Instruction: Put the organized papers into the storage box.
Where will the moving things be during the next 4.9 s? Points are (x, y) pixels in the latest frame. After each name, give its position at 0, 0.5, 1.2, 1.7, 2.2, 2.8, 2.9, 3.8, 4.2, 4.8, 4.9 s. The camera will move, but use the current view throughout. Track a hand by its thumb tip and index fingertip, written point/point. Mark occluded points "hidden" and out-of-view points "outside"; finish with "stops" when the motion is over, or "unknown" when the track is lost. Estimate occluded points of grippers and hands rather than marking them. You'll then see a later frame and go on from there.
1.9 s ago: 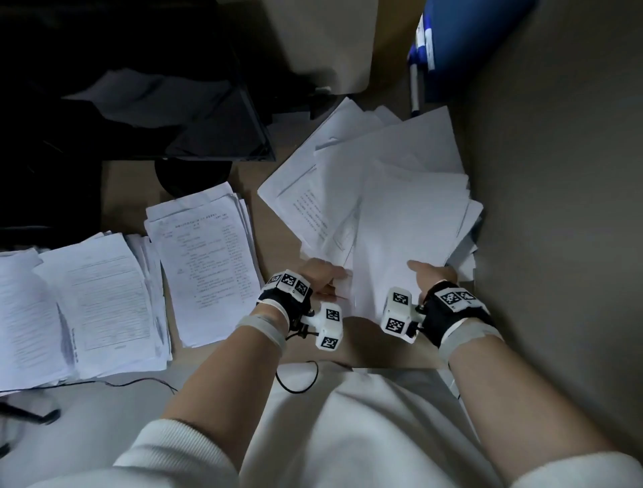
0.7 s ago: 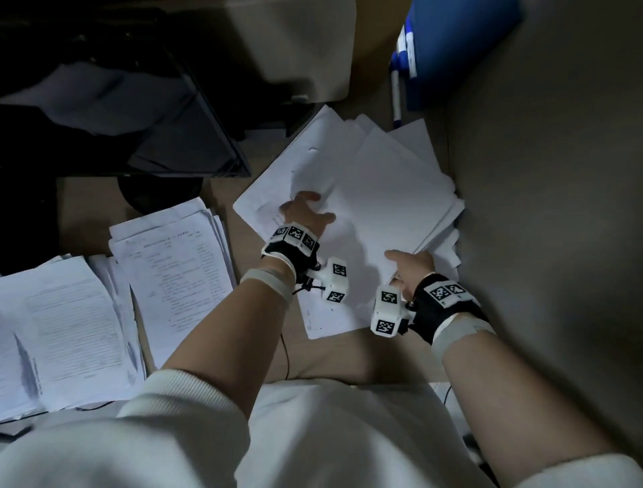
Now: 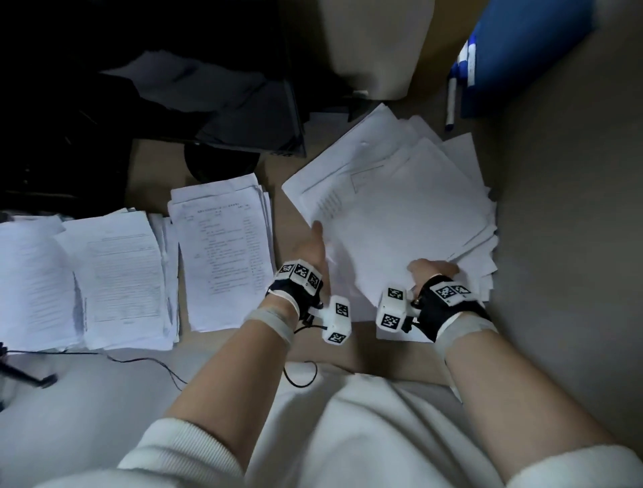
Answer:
bundle of white papers: (402, 221) (422, 250) (389, 264) (379, 261) (377, 215) (392, 220) (384, 225) (375, 262) (373, 270) (393, 249) (394, 251)
left hand: (320, 221)/(322, 253) (378, 248)/(352, 243) (350, 294)/(344, 298) (352, 280)/(337, 278) (372, 233)/(362, 250) (363, 214)/(352, 220) (357, 224)/(339, 225) (338, 244)/(327, 242) (351, 235)/(327, 241) (368, 223)/(337, 223) (371, 228)/(337, 226)
right hand: (409, 269)/(424, 274) (443, 277)/(472, 276) (415, 287)/(421, 287) (389, 279)/(399, 275) (428, 213)/(416, 208) (441, 216)/(431, 214) (432, 222)/(423, 221) (386, 269)/(405, 266) (388, 256)/(417, 250) (418, 243)/(448, 232) (415, 244)/(455, 231)

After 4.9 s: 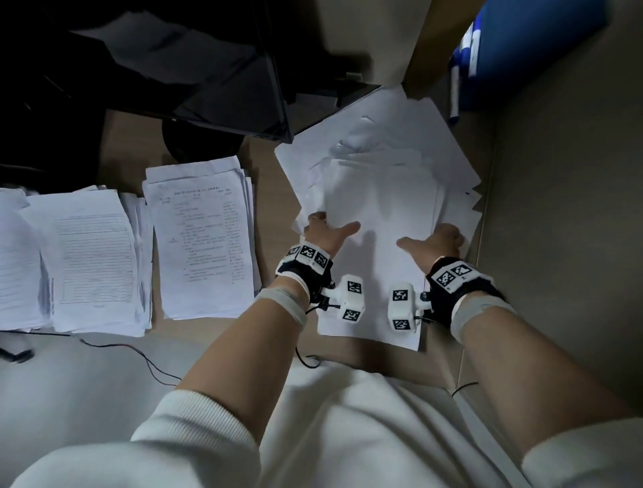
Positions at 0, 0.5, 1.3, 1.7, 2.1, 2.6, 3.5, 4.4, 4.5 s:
bundle of white papers: (378, 248) (350, 260) (368, 256) (347, 268) (369, 254) (368, 251) (400, 245) (391, 230) (392, 234)
left hand: (355, 222)/(321, 217) (326, 247)/(313, 247) (345, 239)/(316, 231) (313, 258)/(310, 265) (356, 266)/(353, 277) (350, 253)/(343, 271) (365, 224)/(358, 233) (368, 223)/(344, 237) (374, 232)/(345, 244)
right hand: (399, 241)/(442, 231) (375, 254)/(380, 254) (367, 243)/(396, 236) (366, 247)/(390, 220) (389, 229)/(400, 218) (391, 239)/(414, 208) (425, 233)/(435, 228) (401, 206)/(434, 183) (402, 209)/(440, 183)

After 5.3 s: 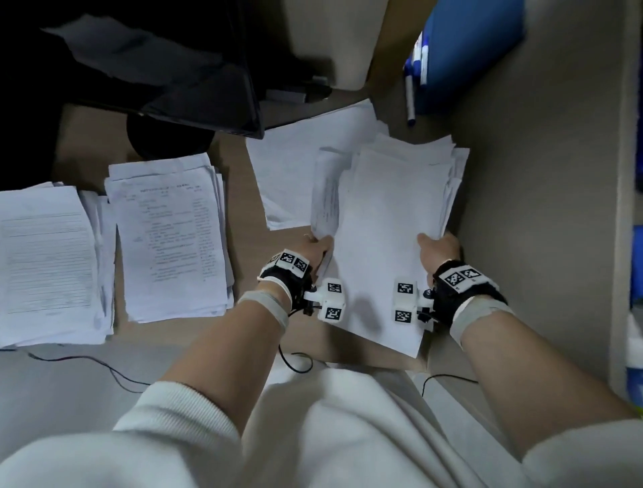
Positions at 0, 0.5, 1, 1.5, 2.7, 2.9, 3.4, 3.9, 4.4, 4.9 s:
bundle of white papers: (387, 241) (347, 255) (331, 267) (344, 236) (363, 211) (355, 217) (354, 210) (346, 233) (339, 176) (321, 238)
left hand: (332, 237)/(323, 252) (281, 231)/(282, 239) (313, 250)/(300, 250) (297, 208)/(289, 204) (289, 204)/(287, 220) (296, 209)/(278, 208) (321, 201)/(293, 212) (318, 223)/(297, 218) (292, 200)/(280, 201) (275, 239)/(266, 231)
right hand: (419, 235)/(425, 239) (380, 242)/(385, 244) (338, 259)/(366, 258) (370, 225)/(386, 232) (391, 213)/(402, 229) (388, 216)/(402, 226) (368, 198)/(384, 222) (371, 231)/(382, 228) (370, 221)/(375, 212) (364, 245)/(367, 230)

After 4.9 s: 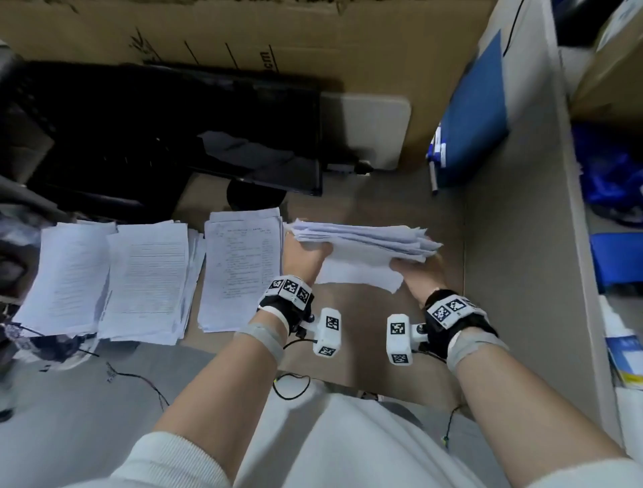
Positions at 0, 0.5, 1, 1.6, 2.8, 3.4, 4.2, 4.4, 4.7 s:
bundle of white papers: (362, 252) (367, 215) (358, 220) (351, 231) (352, 224) (345, 237) (345, 219) stops
left hand: (329, 246)/(323, 241) (335, 211)/(324, 209) (323, 169)/(302, 181) (340, 217)/(301, 195) (331, 226)/(322, 213) (315, 237)/(312, 229) (326, 201)/(306, 199) (302, 171)/(295, 184) (299, 163)/(297, 176)
right hand: (395, 262)/(397, 252) (381, 238)/(395, 241) (376, 229)/(396, 210) (383, 200)/(392, 196) (406, 214)/(394, 207) (368, 245)/(377, 238) (364, 231)/(372, 221) (362, 233)/(367, 222) (364, 220)/(374, 226)

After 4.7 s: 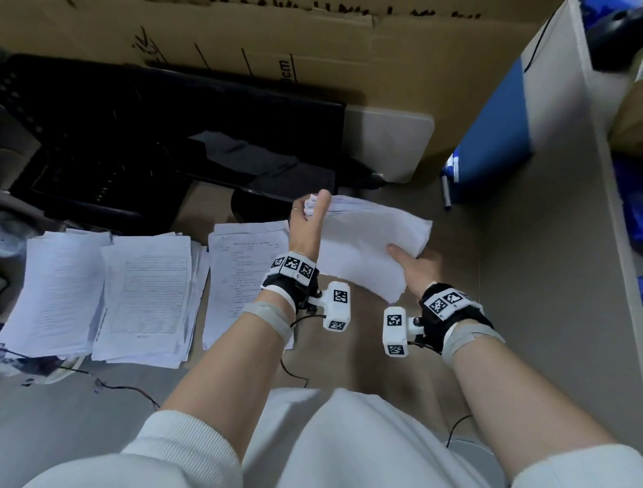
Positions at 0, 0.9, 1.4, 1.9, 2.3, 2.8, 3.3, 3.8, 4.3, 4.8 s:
bundle of white papers: (368, 244) (284, 262) (128, 254) (100, 243) (96, 270) (77, 281) (23, 279) (61, 276) (3, 313) (40, 283)
left hand: (326, 188)/(320, 198) (270, 298)/(265, 262) (140, 256)/(150, 272) (95, 246)/(106, 258) (104, 283)/(111, 290) (62, 299)/(70, 310) (22, 296)/(32, 299) (58, 292)/(62, 297) (18, 328)/(26, 330) (53, 282)/(72, 285)
right hand: (389, 246)/(398, 252) (325, 270)/(321, 270) (152, 293)/(147, 242) (135, 266)/(131, 242) (141, 264)/(149, 259) (131, 273)/(138, 287) (53, 293)/(50, 292) (93, 282)/(97, 278) (26, 327)/(34, 321) (43, 317)/(59, 290)

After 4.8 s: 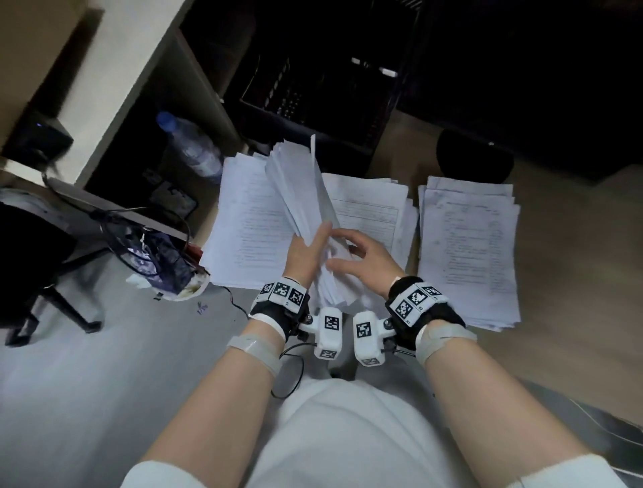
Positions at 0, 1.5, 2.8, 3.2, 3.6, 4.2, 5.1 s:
bundle of white papers: (309, 221) (208, 258) (390, 248) (367, 241) (304, 228) (273, 227) (239, 219)
printed paper sheet: (253, 223) (291, 213) (466, 250) stops
left hand: (330, 223)/(323, 227) (216, 271)/(217, 280) (399, 259)/(392, 270) (358, 237)/(367, 255) (284, 228)/(302, 237) (281, 241)/(285, 239) (219, 240)/(217, 252)
right hand: (327, 262)/(330, 232) (330, 226)/(340, 231) (507, 280)/(538, 275) (385, 272)/(388, 239) (336, 249)/(337, 231) (277, 266)/(299, 232) (277, 236)/(283, 234)

